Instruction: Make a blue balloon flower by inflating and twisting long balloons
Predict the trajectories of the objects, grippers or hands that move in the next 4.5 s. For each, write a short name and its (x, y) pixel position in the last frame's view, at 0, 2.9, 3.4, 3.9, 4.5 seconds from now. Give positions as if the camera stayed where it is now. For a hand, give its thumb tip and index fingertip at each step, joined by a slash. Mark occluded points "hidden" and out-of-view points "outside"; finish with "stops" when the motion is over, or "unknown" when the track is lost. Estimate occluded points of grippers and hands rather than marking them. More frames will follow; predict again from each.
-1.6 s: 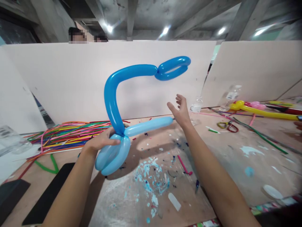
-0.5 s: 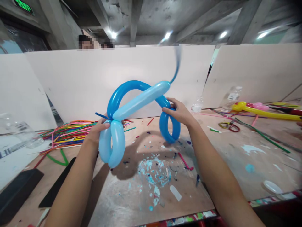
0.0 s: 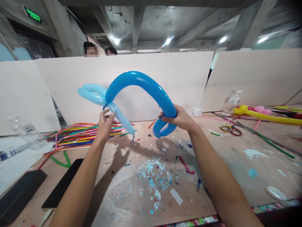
blue twisted balloon flower: (130, 91) (134, 143) (139, 131) (140, 130) (138, 126)
right hand: (161, 119)/(160, 111) (139, 131)/(144, 133) (138, 128)/(145, 131) (140, 129)/(142, 131) (139, 130)/(137, 132)

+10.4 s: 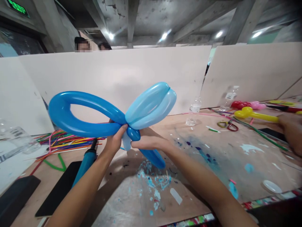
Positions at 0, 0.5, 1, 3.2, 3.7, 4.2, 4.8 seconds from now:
left hand: (127, 124)/(124, 118) (122, 123)/(125, 120) (129, 127)/(132, 129) unknown
right hand: (133, 143)/(134, 141) (131, 138)/(130, 133) unknown

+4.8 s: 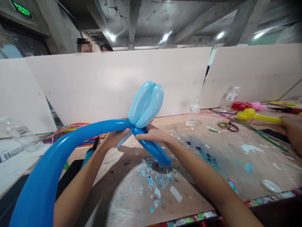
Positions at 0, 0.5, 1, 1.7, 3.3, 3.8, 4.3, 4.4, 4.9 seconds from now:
blue twisted balloon flower: (132, 127) (130, 127) (132, 127) (131, 127) (141, 108) (140, 117) (140, 124) (139, 125) (132, 122)
left hand: (131, 128)/(133, 123) (130, 127)/(131, 126) (130, 129)/(131, 131) (132, 126)/(130, 125) (132, 117)/(137, 121) (121, 115)/(135, 105) (145, 127)/(143, 121) (145, 127)/(144, 122) (135, 120)/(133, 117)
right hand: (135, 137)/(133, 128) (138, 137)/(131, 129) (146, 138)/(135, 132) (135, 135)/(132, 132) (148, 115)/(141, 110) unknown

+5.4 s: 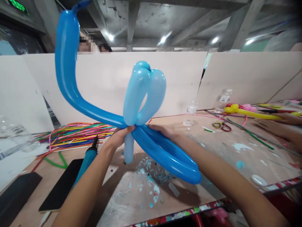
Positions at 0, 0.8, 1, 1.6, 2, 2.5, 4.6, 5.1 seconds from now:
blue twisted balloon flower: (132, 125) (131, 120) (144, 114) (134, 118) (132, 117) (133, 114) (137, 131) (129, 118)
left hand: (134, 125)/(137, 122) (139, 125)/(135, 118) (132, 121)/(129, 107) (129, 120)/(135, 126) (130, 122)/(135, 122) (137, 116)/(137, 119) unknown
right hand: (159, 139)/(150, 126) (170, 110)/(186, 70) (186, 89)/(181, 67) (212, 105)/(181, 108) (156, 126)/(150, 122) (142, 122)/(140, 119) (145, 120)/(145, 122) (139, 116)/(142, 121)

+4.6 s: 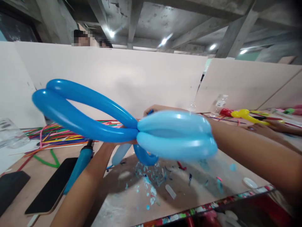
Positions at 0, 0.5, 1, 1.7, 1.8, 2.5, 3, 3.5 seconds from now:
blue twisted balloon flower: (137, 131) (129, 117) (130, 120) (131, 127) (129, 121) (132, 119) (137, 131) (126, 116)
right hand: (146, 120)/(146, 122) (139, 116)/(142, 121) (137, 123)/(138, 125) (142, 114)/(143, 117) unknown

